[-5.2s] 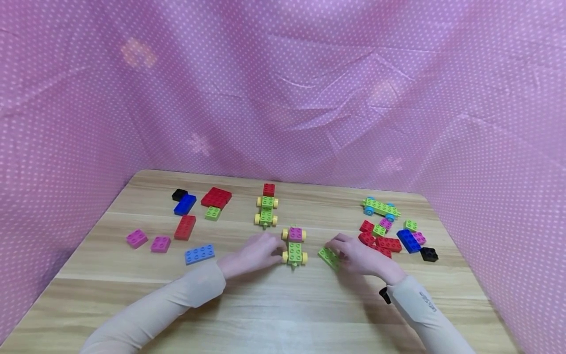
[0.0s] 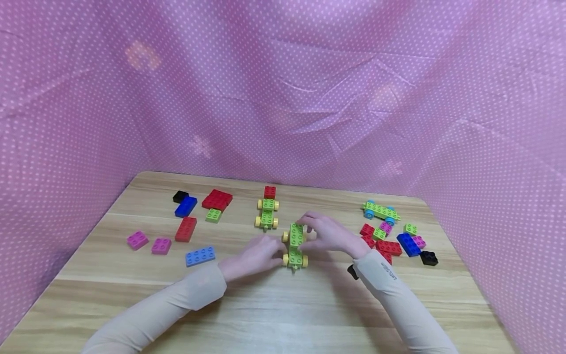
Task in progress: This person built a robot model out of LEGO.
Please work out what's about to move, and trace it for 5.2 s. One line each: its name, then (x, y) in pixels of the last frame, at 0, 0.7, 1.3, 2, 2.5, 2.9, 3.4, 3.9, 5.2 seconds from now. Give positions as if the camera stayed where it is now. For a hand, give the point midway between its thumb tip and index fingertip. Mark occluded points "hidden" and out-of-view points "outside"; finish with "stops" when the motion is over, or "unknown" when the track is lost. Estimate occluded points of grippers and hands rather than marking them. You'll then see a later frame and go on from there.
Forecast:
right hand: (293, 236) (293, 235) (293, 236) (293, 236) (293, 236) (293, 236) (293, 236) (294, 235) (349, 227)

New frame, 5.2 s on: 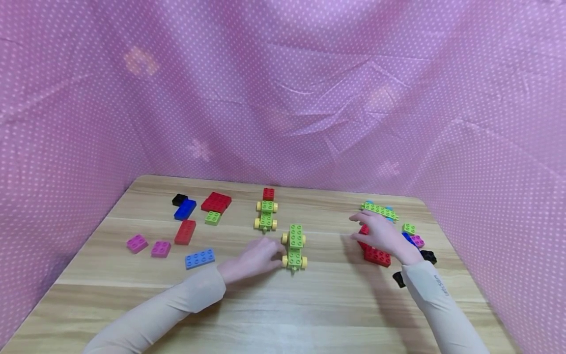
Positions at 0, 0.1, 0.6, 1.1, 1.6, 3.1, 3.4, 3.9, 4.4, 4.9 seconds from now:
red 2x2 brick: (365, 241) (365, 241) (364, 241) (355, 241) (353, 242) (331, 232) (328, 231) (323, 229) (313, 226) (304, 227)
right hand: (347, 228) (351, 229) (360, 238) (352, 238) (349, 239) (327, 233) (323, 232) (317, 231) (306, 228) (298, 228)

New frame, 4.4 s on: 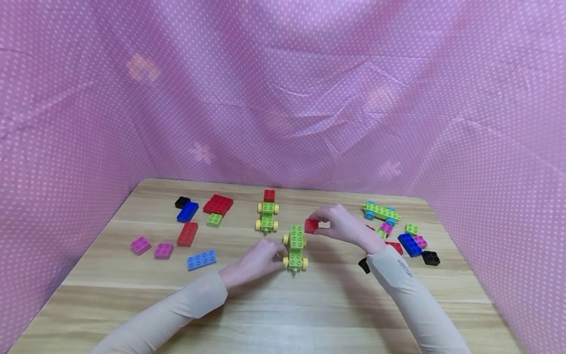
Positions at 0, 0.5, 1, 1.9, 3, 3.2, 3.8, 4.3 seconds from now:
red 2x2 brick: (311, 226) (303, 227) (300, 226) (297, 227) stops
right hand: (305, 229) (298, 229) (295, 228) (292, 229) stops

